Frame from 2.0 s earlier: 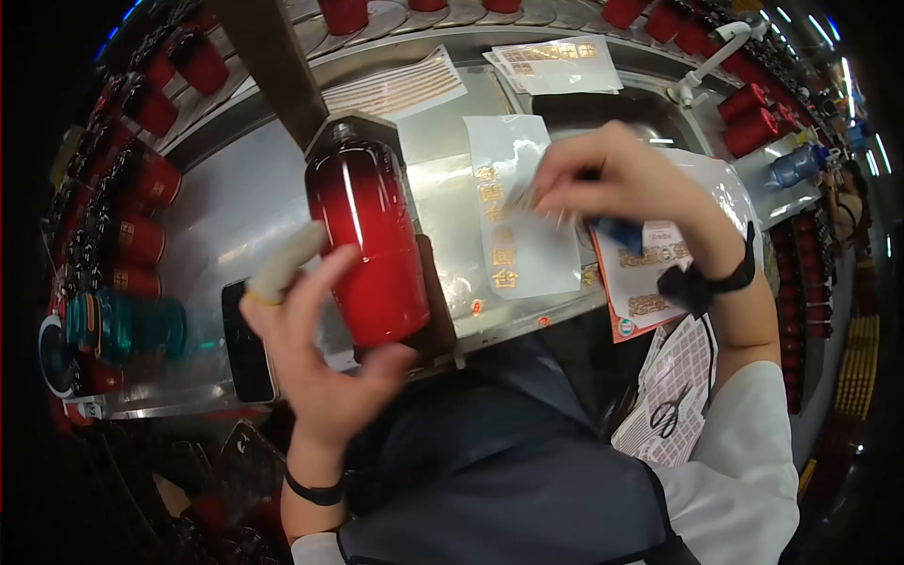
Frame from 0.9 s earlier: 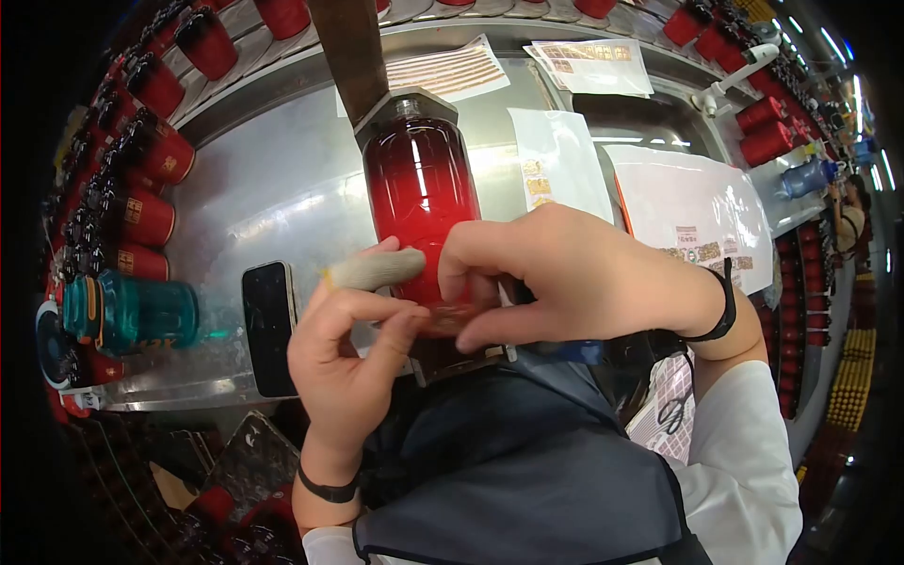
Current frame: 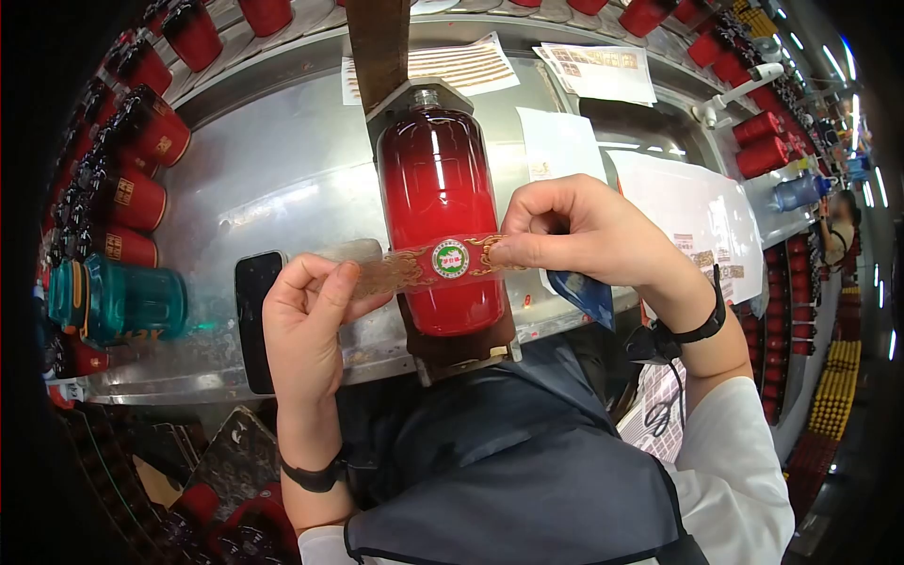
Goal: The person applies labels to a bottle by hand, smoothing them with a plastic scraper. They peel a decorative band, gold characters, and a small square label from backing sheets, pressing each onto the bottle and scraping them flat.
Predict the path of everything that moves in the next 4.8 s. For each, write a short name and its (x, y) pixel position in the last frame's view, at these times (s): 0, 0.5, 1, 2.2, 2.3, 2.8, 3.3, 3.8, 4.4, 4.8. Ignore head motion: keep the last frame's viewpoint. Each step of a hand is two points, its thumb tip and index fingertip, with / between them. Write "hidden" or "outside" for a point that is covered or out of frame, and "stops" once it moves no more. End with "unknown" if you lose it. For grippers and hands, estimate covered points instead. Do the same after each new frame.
red and black glass bottle: (441, 216) (441, 216) (441, 216) (462, 211) (455, 212) (461, 211) (462, 210) (471, 212) (459, 216) (445, 219)
blue plastic scraper: (583, 295) (580, 293) (578, 293) (582, 295) (580, 293) (584, 303) (573, 297) (570, 225) (524, 247) (558, 212)
right hand: (502, 256)/(516, 259) (499, 255)/(514, 257) (497, 255)/(513, 259) (504, 255)/(511, 251) (506, 253)/(508, 248) (517, 258)/(520, 257) (510, 254)/(510, 256) (576, 195)/(555, 190) (526, 249)/(514, 223) (551, 216)/(537, 193)

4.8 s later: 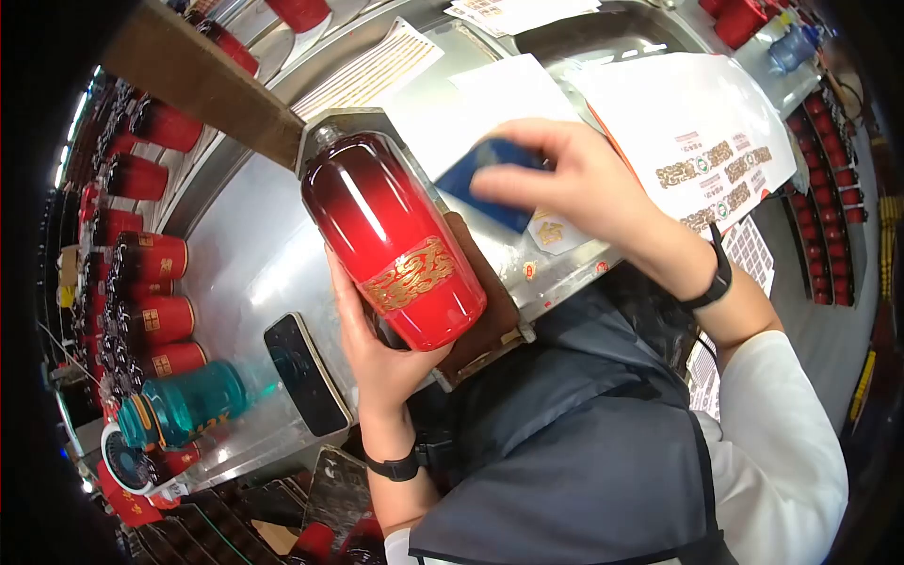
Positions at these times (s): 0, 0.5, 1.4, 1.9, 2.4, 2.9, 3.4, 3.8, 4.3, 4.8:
blue plastic scraper: (492, 184) (444, 406) (504, 259) (453, 250) (416, 262) (506, 293) stops
left hand: (461, 322)/(333, 246) (453, 322)/(312, 262) (447, 326)/(329, 249) (450, 336)/(323, 269) (433, 294)/(354, 274) (390, 269)/(333, 233) (386, 276)/(338, 228) (393, 277)/(340, 227) (375, 279)/(334, 235) (378, 285)/(335, 237)
right hand: (482, 193)/(463, 173) (488, 373)/(436, 381) (497, 257)/(484, 216) (443, 252)/(425, 200) (419, 258)/(390, 216) (429, 235)/(417, 195) (429, 273)/(411, 188) (427, 267)/(416, 191) (425, 262)/(412, 192) (428, 260)/(409, 188)

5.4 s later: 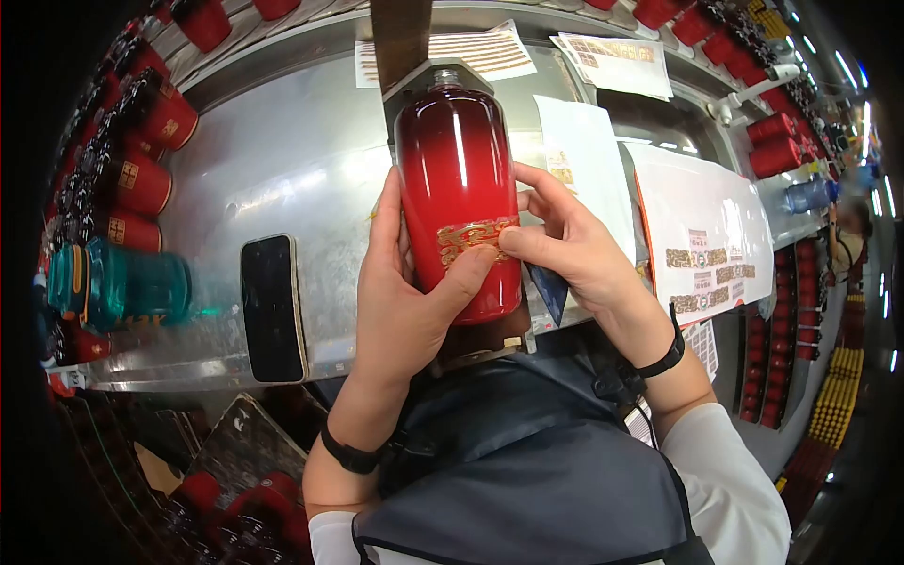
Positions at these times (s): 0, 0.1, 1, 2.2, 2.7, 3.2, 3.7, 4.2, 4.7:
blue plastic scraper: (551, 290) (549, 289) (481, 278) (473, 339) (505, 258) (507, 335) (491, 307) (473, 298) (484, 313)
left hand: (486, 247)/(404, 171) (495, 260)/(405, 174) (481, 299)/(396, 191) (474, 307)/(397, 197) (475, 302)/(401, 194) (480, 307)/(419, 197) (488, 299)/(400, 189) (484, 302)/(399, 193) (479, 304)/(402, 195)
right hand: (499, 238)/(496, 169) (503, 231)/(497, 171) (537, 293)/(484, 267) (534, 354)/(501, 332) (549, 285)/(521, 262) (561, 345)/(537, 328) (544, 331)/(506, 302) (530, 320)/(491, 289) (534, 344)/(508, 318)

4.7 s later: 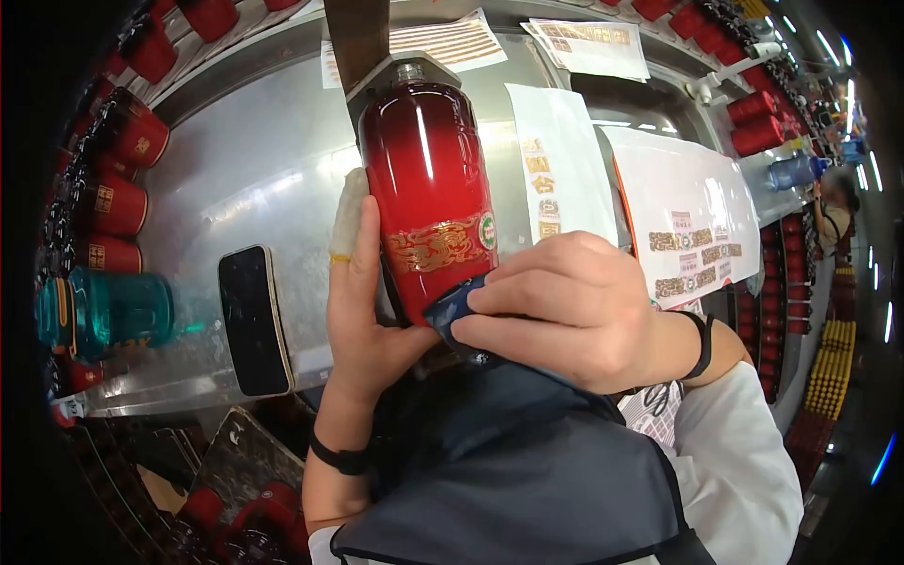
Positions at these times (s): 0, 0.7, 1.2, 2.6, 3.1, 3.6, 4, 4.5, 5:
blue plastic scraper: (459, 316) (448, 369) (488, 296) (493, 216) (532, 178) (543, 351) (671, 183) (587, 156) (585, 133)
gold character label: (538, 167) (538, 167) (538, 167) (538, 167) (538, 167) (538, 167) (538, 167) (538, 158) (537, 141)
left hand: (457, 304)/(369, 199) (447, 305)/(365, 203) (461, 303)/(372, 199) (448, 304)/(377, 218) (454, 306)/(377, 220) (459, 305)/(377, 214) (494, 307)/(412, 195) (501, 323)/(358, 188) (497, 327)/(355, 191)
right hand: (514, 345)/(483, 320) (505, 384)/(472, 371) (535, 303)/(505, 284) (488, 246)/(478, 201) (522, 200)/(521, 168) (549, 365)/(534, 335) (671, 131)/(649, 150) (548, 145)/(569, 111) (544, 124)/(559, 96)

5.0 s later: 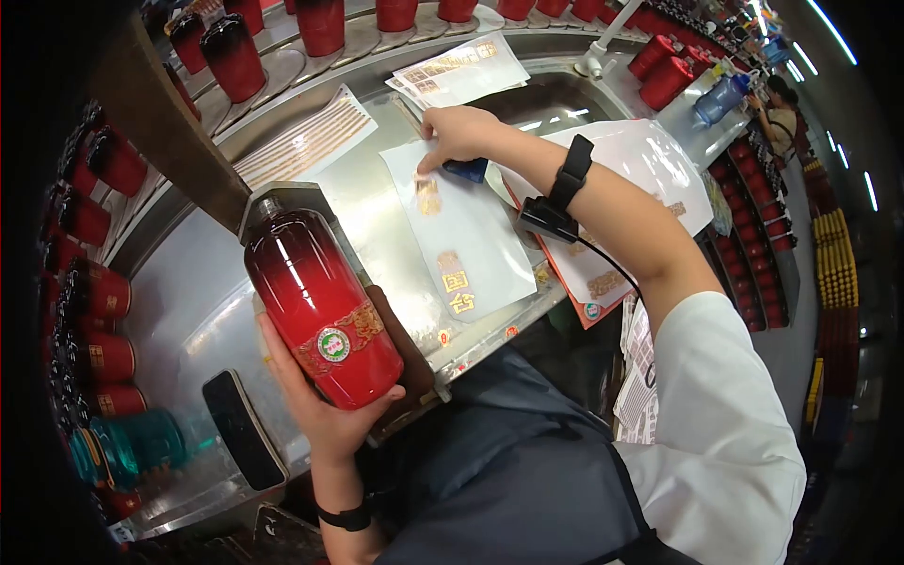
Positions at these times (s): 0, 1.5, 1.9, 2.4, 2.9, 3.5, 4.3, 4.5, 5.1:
blue plastic scraper: (468, 168) (372, 268) (371, 268) (374, 267) (374, 271) (368, 274) (379, 253) (379, 257) (373, 207)
gold character label: (427, 195) (308, 289) (306, 289) (305, 290) (306, 290) (303, 285) stops
left hand: (409, 394)/(263, 320) (302, 300)/(258, 263) (314, 302)/(259, 261) (312, 303)/(259, 260) (312, 300)/(261, 258) (307, 299)/(262, 257) (248, 259)/(245, 230) stops
right hand: (423, 178)/(434, 142) (293, 265)/(295, 249) (291, 265)/(294, 248) (293, 265)/(295, 249) (291, 265)/(293, 247) (284, 260)/(280, 228) (290, 231)/(289, 195) (292, 234)/(290, 199) (319, 138)/(310, 183)

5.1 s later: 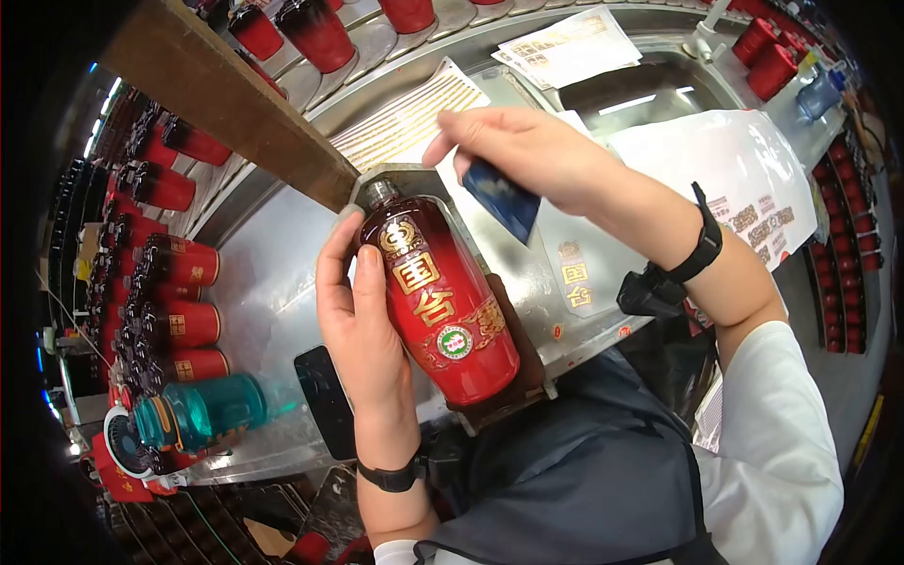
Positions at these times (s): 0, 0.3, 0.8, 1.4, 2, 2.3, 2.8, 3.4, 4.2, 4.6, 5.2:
red and black glass bottle: (439, 297) (437, 297) (441, 299) (439, 297) (442, 303) (442, 303) (428, 302) (433, 301) (433, 301) (416, 299) (426, 294)
gold decorative band label with green emblem: (455, 342) (454, 342) (454, 343) (454, 343) (454, 343) (454, 343) (446, 347) (454, 346) (454, 346) (426, 348) (438, 341)
blue plastic scraper: (501, 198) (487, 199) (456, 200) (465, 179) (538, 293) (499, 267) (638, 107) (664, 107) (689, 256) (492, 278) (477, 277)
gold character label: (417, 273) (416, 273) (420, 273) (420, 271) (430, 290) (414, 278) (560, 113) (642, 123) (568, 249) (409, 281) (415, 271)
left hand: (366, 248)/(357, 217) (372, 265)/(348, 220) (402, 249)/(367, 210) (401, 244)/(375, 212) (407, 258)/(392, 232) (352, 267)/(334, 229) (389, 352)/(377, 316) (385, 371)/(383, 350) (379, 342)/(373, 310) (402, 301)/(334, 241) (429, 296)/(347, 230)
right hand: (438, 121)/(427, 167) (469, 178)/(452, 166) (429, 177)/(414, 163) (450, 151)/(431, 140) (442, 286)/(423, 235) (408, 246)/(401, 210) (569, 80)/(567, 82) (637, 103)/(633, 96) (601, 220)/(597, 206) (401, 245)/(399, 241) (399, 231)/(408, 226)

